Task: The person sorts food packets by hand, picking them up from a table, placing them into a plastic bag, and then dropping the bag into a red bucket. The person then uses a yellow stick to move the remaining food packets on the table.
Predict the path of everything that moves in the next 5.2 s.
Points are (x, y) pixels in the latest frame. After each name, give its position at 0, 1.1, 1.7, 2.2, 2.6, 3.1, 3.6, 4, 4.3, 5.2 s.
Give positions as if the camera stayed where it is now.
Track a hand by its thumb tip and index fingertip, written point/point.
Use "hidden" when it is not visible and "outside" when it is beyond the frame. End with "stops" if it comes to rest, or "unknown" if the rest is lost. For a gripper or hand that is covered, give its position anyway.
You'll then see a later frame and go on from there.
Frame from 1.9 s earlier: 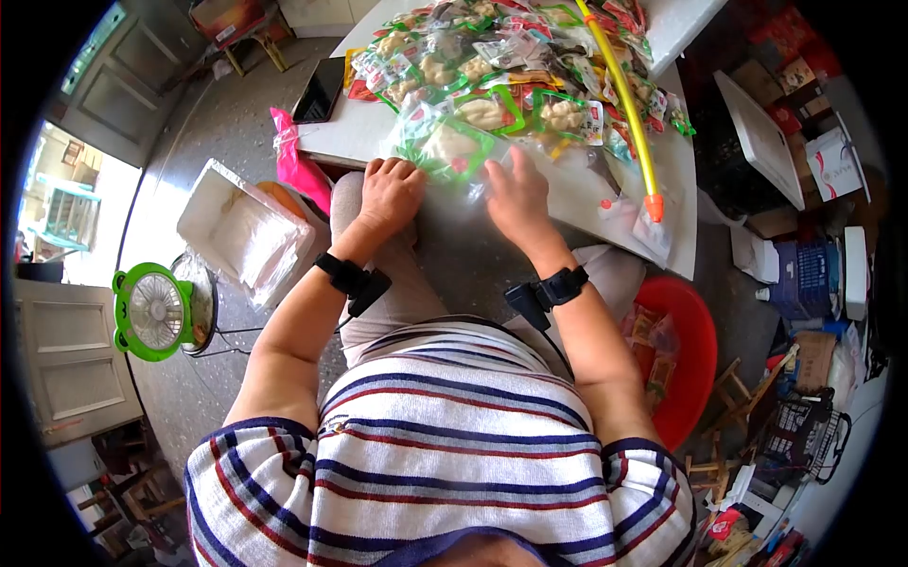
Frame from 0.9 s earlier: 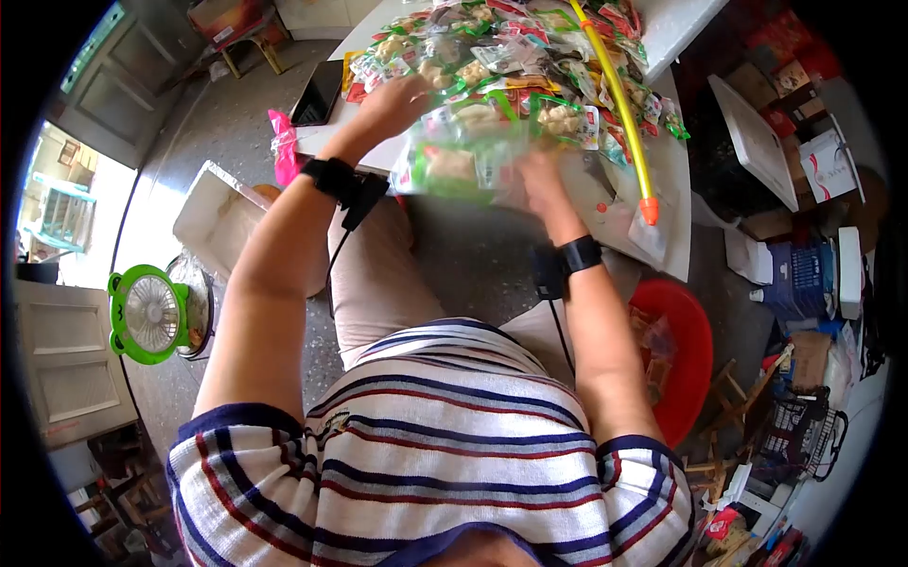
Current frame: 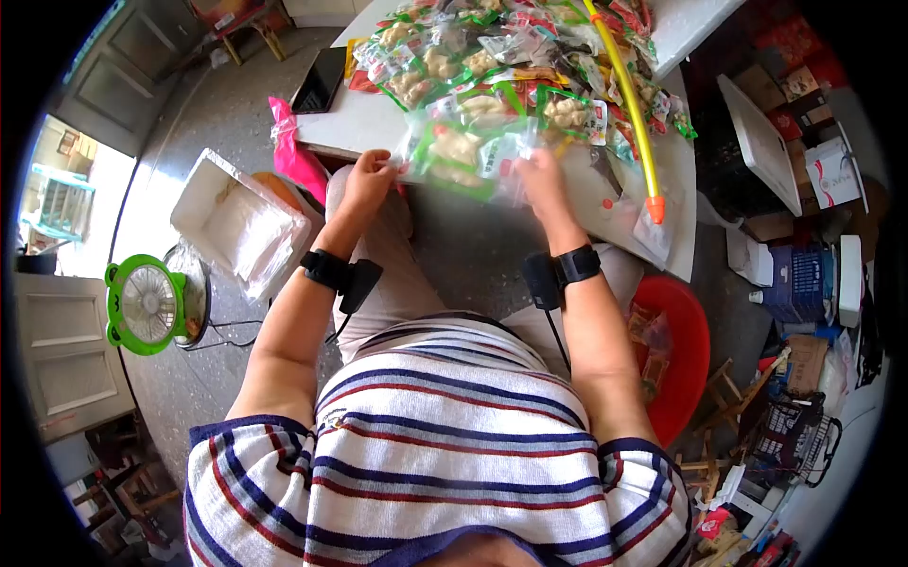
clear plastic bag with green food packet: (463, 155) (457, 149) (459, 147) (468, 153) (468, 141) (469, 142) (476, 126) (472, 121) (467, 134) (465, 135)
left hand: (394, 164)/(389, 152) (401, 162)/(394, 152) (410, 180)/(410, 141) (393, 137)/(408, 126) (433, 91)/(432, 89) (401, 137)/(393, 132) (409, 101)/(410, 110) (401, 104)/(399, 112) (384, 143)/(380, 134) (443, 184)/(448, 143)
right hand: (516, 162)/(514, 160) (502, 153)/(501, 151) (513, 159)/(522, 146) (539, 170)/(522, 152) (521, 153)/(522, 162) (515, 173)/(528, 161) (542, 147)/(546, 138) (531, 161)/(533, 157) (509, 182)/(509, 177) (510, 99)/(514, 95)

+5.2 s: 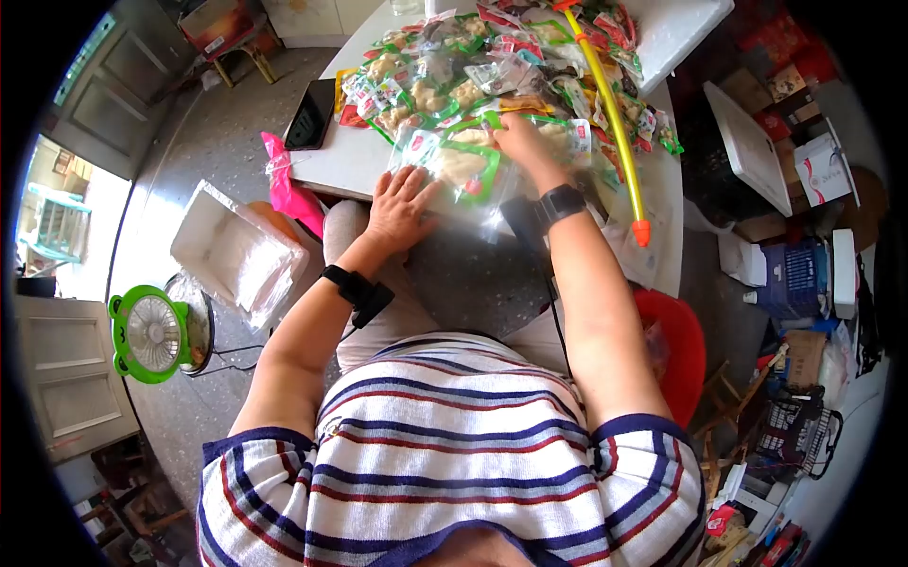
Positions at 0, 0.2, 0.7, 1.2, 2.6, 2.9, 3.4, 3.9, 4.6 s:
clear plastic bag with green food packet: (453, 172) (453, 172) (450, 172) (452, 176) (450, 179) (456, 181) (447, 180) (441, 182) (428, 180)
green-edged food packet: (475, 133) (508, 100) (533, 149) (534, 253) (522, 218) (487, 192) (458, 182) (443, 178) (425, 176)
left hand: (434, 220)/(437, 181) (436, 219)/(437, 180) (466, 217)/(463, 180) (511, 243)/(521, 225) (491, 218)/(486, 217) (495, 225)/(490, 223) (496, 228)/(492, 225) (485, 232)/(484, 231) (477, 238)/(475, 228)
right hand: (496, 132)/(500, 127) (539, 113)/(542, 115) (568, 179)/(565, 172) (596, 250)/(555, 233) (546, 214)/(539, 200) (525, 203)/(516, 190) (517, 211)/(507, 192) (506, 206)/(500, 203) (470, 202)/(461, 196)

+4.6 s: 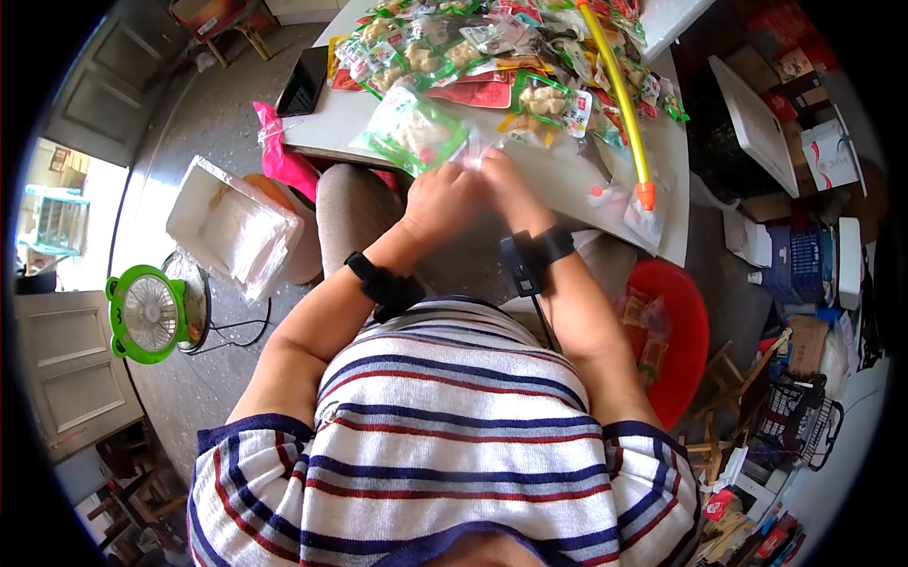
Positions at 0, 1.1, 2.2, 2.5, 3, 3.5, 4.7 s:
clear plastic bag with green food packet: (421, 136) (481, 190) (718, 382) (712, 376) (653, 331) stops
green-edged food packet: (418, 133) (481, 217) (659, 363) (662, 363) (654, 358) hidden hidden
left hand: (474, 195)/(470, 184) (477, 168)/(491, 169) (433, 239)/(435, 236) (429, 240)/(430, 235) (433, 241)/(436, 235) (598, 405)/(641, 403) (246, 232)/(240, 225)
right hand: (466, 158)/(455, 152) (535, 196)/(535, 132) (651, 360)/(653, 358) (638, 374)/(641, 374) (639, 403)/(640, 407) (655, 287)/(659, 281) (606, 255)/(610, 244)

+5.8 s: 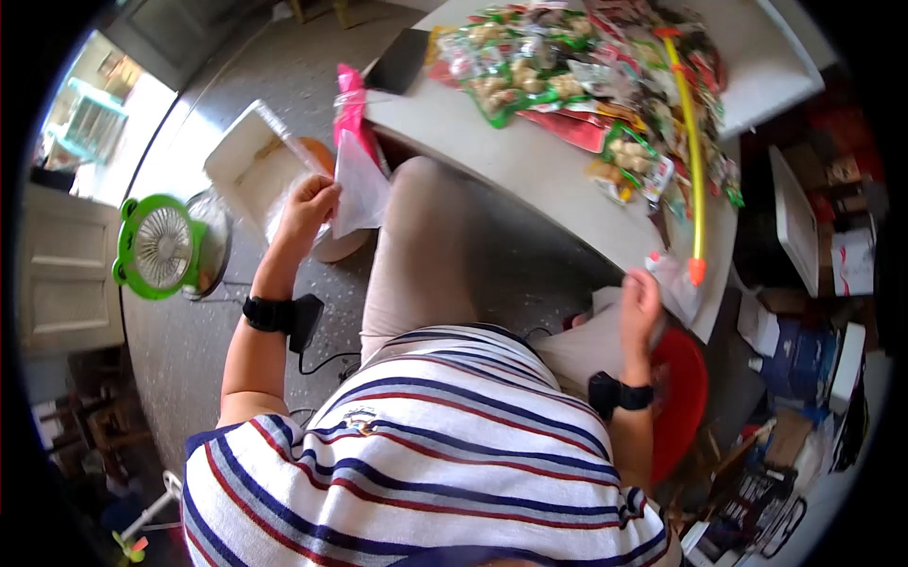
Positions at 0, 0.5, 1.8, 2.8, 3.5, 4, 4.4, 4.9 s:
clear plastic bag: (355, 189) (469, 220) (528, 145) (526, 115) (582, 217) (634, 122) (563, 188) (614, 210)
green-edged food packet: (637, 162) (637, 162) (637, 162) (645, 160) (648, 223) (644, 144) (577, 172) (627, 192)
left hand: (336, 187)/(340, 193) (500, 250)/(500, 256) (517, 173)/(520, 169) (512, 73)/(513, 69) (580, 199)/(578, 183) (603, 105)/(599, 101) (548, 168)/(543, 161) (603, 203)/(605, 194)
right hand: (629, 281)/(633, 272) (506, 234)/(502, 236) (529, 172)/(527, 174) (669, 166)/(670, 164) (678, 230)/(678, 226) (681, 154)/(675, 145) (607, 179)/(603, 176) (653, 202)/(648, 200)

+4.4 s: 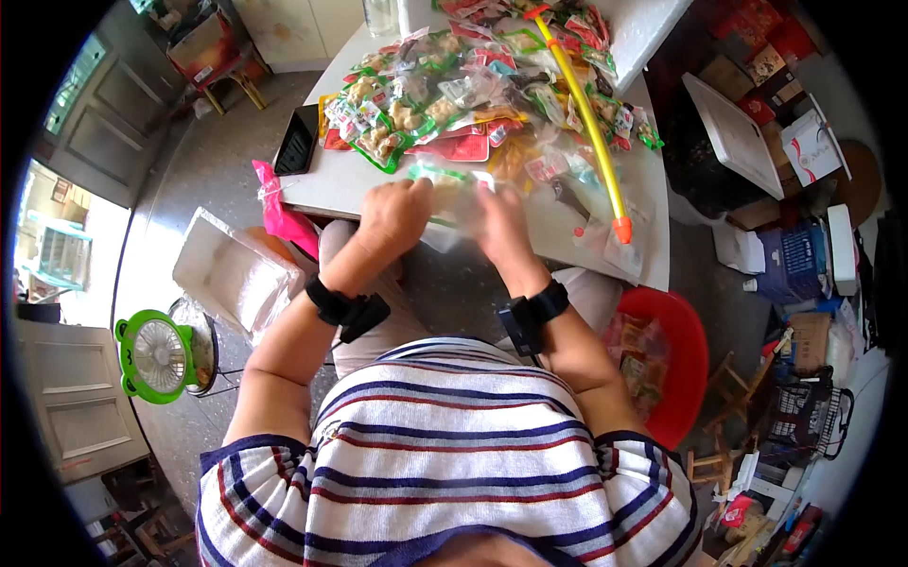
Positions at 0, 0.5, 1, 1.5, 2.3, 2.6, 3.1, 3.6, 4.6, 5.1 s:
clear plastic bag: (445, 210) (494, 212) (434, 147) (494, 213) (462, 180) (430, 188) (417, 183) (431, 181) (432, 166) (438, 173)
green-edged food packet: (454, 191) (502, 191) (442, 136) (512, 210) (511, 190) (498, 210) (499, 204) (476, 204) (457, 182) (456, 185)
left hand: (425, 199)/(420, 195) (481, 210)/(481, 201) (403, 167)/(405, 147) (487, 230)/(490, 213) (425, 196)/(427, 186) (378, 202)/(390, 181) (468, 231)/(463, 223) (453, 224)/(454, 216) (463, 215)/(458, 211) (439, 235)/(440, 225)
right hand: (481, 187)/(479, 185) (530, 189)/(526, 189) (472, 151)/(465, 139) (544, 209)/(539, 205) (548, 199)/(541, 190) (528, 204)/(523, 199) (532, 201)/(524, 194) (502, 204)/(497, 202) (478, 201)/(472, 199) (483, 202)/(479, 202)

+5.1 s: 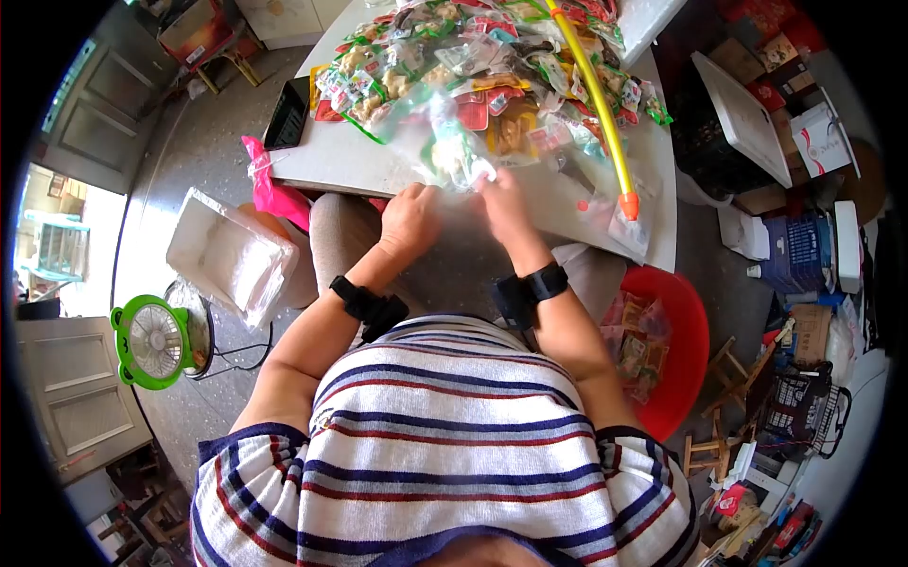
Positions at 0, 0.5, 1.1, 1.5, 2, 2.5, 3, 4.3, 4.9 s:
clear plastic bag: (433, 142) (428, 154) (433, 161) (447, 165) (426, 158) (432, 157) (421, 156) (390, 171) (415, 174)
green-edged food packet: (453, 155) (430, 151) (422, 146) (429, 148) (423, 147) (428, 147) (419, 144) (379, 153) (385, 145)
green-edged food packet: (362, 105) (362, 105) (359, 102) (360, 77) (494, 188) (526, 208) (480, 183) (421, 187) (428, 185)
left hand: (434, 207)/(435, 197) (460, 228)/(459, 219) (347, 102)/(343, 102) (343, 73)/(342, 72) (498, 245)/(513, 231) (462, 213)/(452, 212) (463, 204)/(458, 203) (434, 182)/(421, 169) (460, 146)/(449, 147)
right hand: (481, 173)/(476, 173) (469, 172)/(464, 163) (505, 178)/(505, 171) (509, 177)/(508, 173) (527, 197)/(518, 182) (546, 222)/(545, 200) (484, 191)/(479, 184) (435, 185)/(425, 180) (458, 173)/(453, 171)

